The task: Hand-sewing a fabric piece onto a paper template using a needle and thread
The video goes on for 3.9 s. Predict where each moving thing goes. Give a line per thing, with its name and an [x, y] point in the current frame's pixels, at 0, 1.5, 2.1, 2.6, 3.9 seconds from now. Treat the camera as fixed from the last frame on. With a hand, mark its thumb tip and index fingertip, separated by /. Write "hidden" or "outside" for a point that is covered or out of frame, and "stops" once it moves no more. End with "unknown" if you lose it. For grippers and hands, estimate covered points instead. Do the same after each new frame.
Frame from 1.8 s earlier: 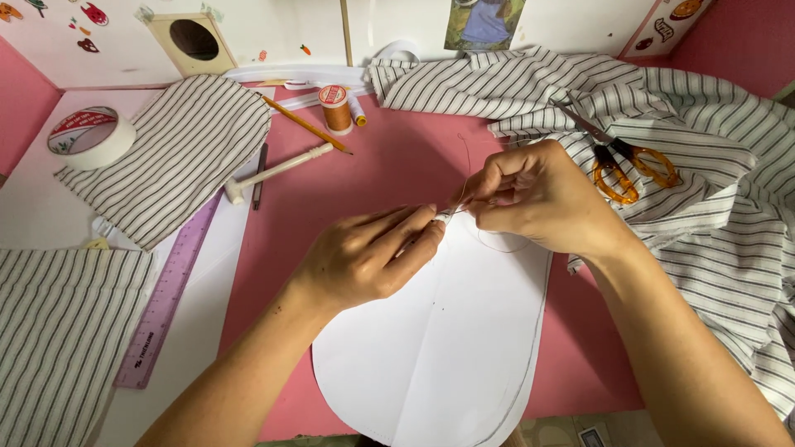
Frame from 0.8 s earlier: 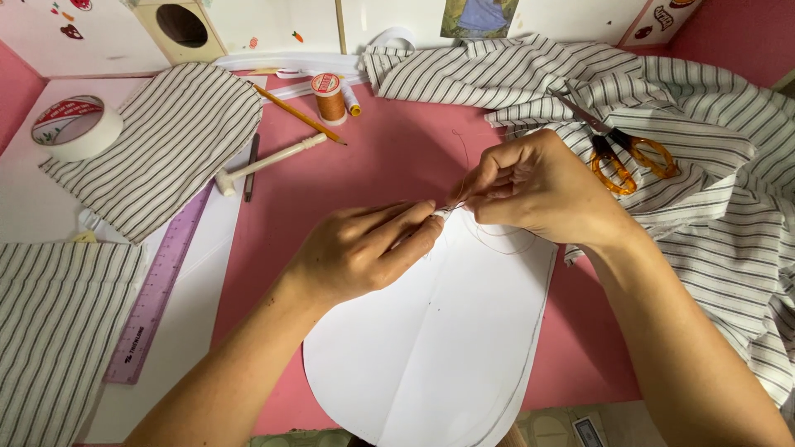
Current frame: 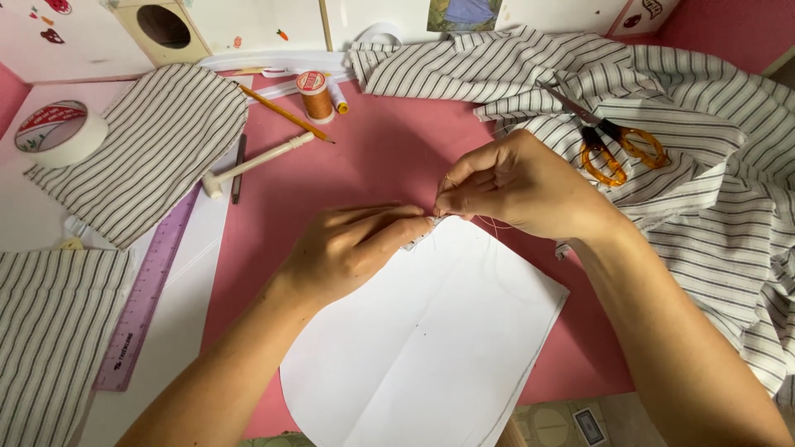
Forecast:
white paper template with fabric backing: [420, 333] [439, 331] [448, 302] [405, 213] [365, 196]
sewing needle with orange thread: [436, 214] [422, 220] [398, 184] [463, 159] [643, 48]
left hand: [421, 224]/[435, 222] [415, 204]/[395, 227] [400, 180]/[392, 196] [300, 137]/[301, 139] [258, 122]/[255, 138]
right hand: [445, 208]/[435, 202] [417, 199]/[421, 205] [414, 175]/[404, 174] [465, 168]/[460, 171] [639, 49]/[655, 86]

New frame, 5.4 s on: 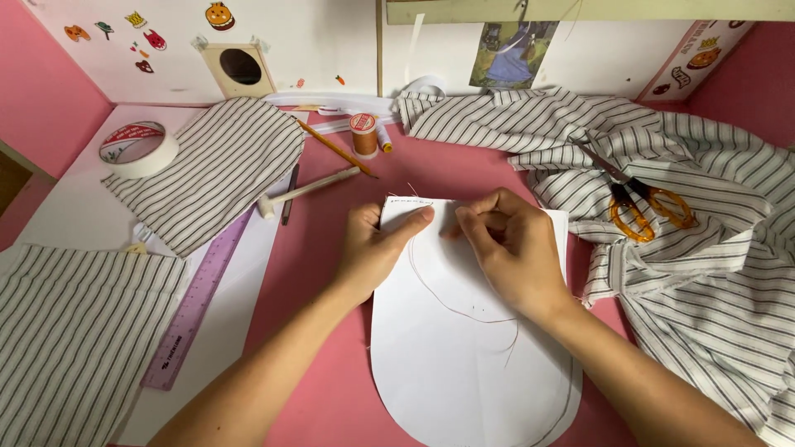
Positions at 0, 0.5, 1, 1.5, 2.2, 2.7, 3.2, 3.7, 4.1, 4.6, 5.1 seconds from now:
white paper template with fabric backing: [473, 317] [481, 320] [482, 319] [483, 320] [485, 321] [484, 336] [466, 300] [456, 314] [465, 353] [438, 356] [440, 353]
sewing needle with orange thread: [451, 209] [448, 213] [447, 214] [446, 213] [446, 214] [453, 226] [432, 204] [436, 199] [466, 207] [619, 122] [527, 163]
left hand: [429, 218]/[408, 240] [439, 220]/[419, 234] [442, 218]/[426, 229] [442, 219]/[425, 229] [443, 217]/[427, 216] [439, 241]/[453, 239] [415, 208]/[424, 207] [419, 218]/[439, 213] [446, 242]/[460, 235] [437, 240]/[435, 249] [430, 229]/[368, 235]
right hand: [459, 211]/[456, 218] [451, 221]/[451, 233] [451, 219]/[449, 232] [450, 218]/[448, 228] [455, 220]/[450, 233] [457, 211]/[453, 219] [451, 220]/[448, 207] [472, 194]/[480, 182] [496, 201]/[469, 206] [616, 120]/[614, 164] [526, 173]/[536, 182]

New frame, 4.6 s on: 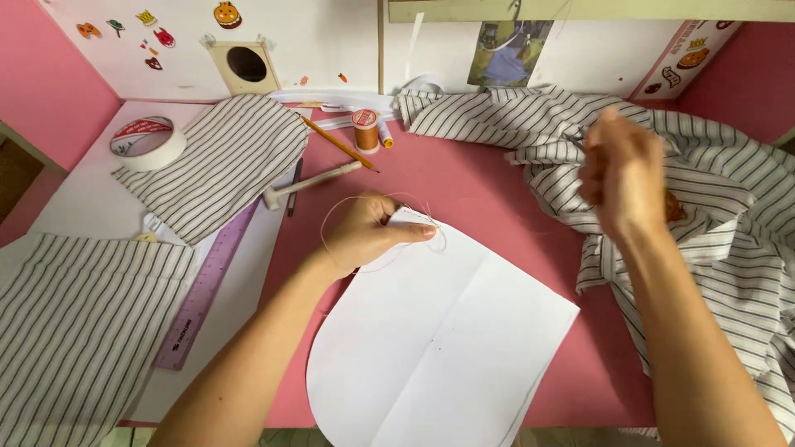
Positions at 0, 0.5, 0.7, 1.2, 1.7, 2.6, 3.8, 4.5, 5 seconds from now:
white paper template with fabric backing: [435, 338] [437, 333] [420, 301] [384, 267] [397, 270] [447, 316] [470, 339] [443, 317] [448, 312]
sewing needle with orange thread: [605, 113] [519, 154] [622, 130] [700, 126] [635, 153] [493, 213] [473, 219] [658, 134] [477, 182]
left hand: [434, 227]/[432, 236] [427, 216]/[368, 222] [393, 184]/[359, 209] [343, 170]/[339, 183] [351, 175]/[325, 188] [420, 205]/[419, 207] [449, 227]/[453, 207] [407, 201]/[404, 179] [422, 206]/[415, 195]
right hand: [603, 111]/[601, 154] [518, 163]/[528, 172] [621, 131]/[624, 148] [705, 128]/[697, 141] [650, 113]/[684, 138] [499, 211]/[480, 171] [484, 219]/[464, 183] [654, 164]/[670, 135] [478, 191]/[480, 192]

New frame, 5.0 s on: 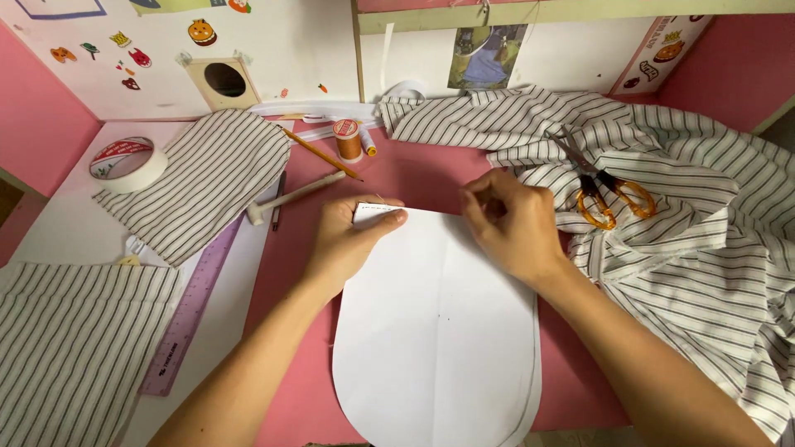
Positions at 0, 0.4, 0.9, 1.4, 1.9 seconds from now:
white paper template with fabric backing: [440, 320] [462, 314] [465, 312] stops
sewing needle with orange thread: [462, 189] [432, 213] [429, 208] [431, 209] [432, 214]
left hand: [408, 215]/[402, 204] [412, 211]/[410, 199] [413, 208]/[410, 201] [414, 206]/[411, 200] [414, 226]/[424, 222]
right hand: [463, 197]/[466, 199] [446, 223]/[448, 227] [445, 218]/[447, 226] stops

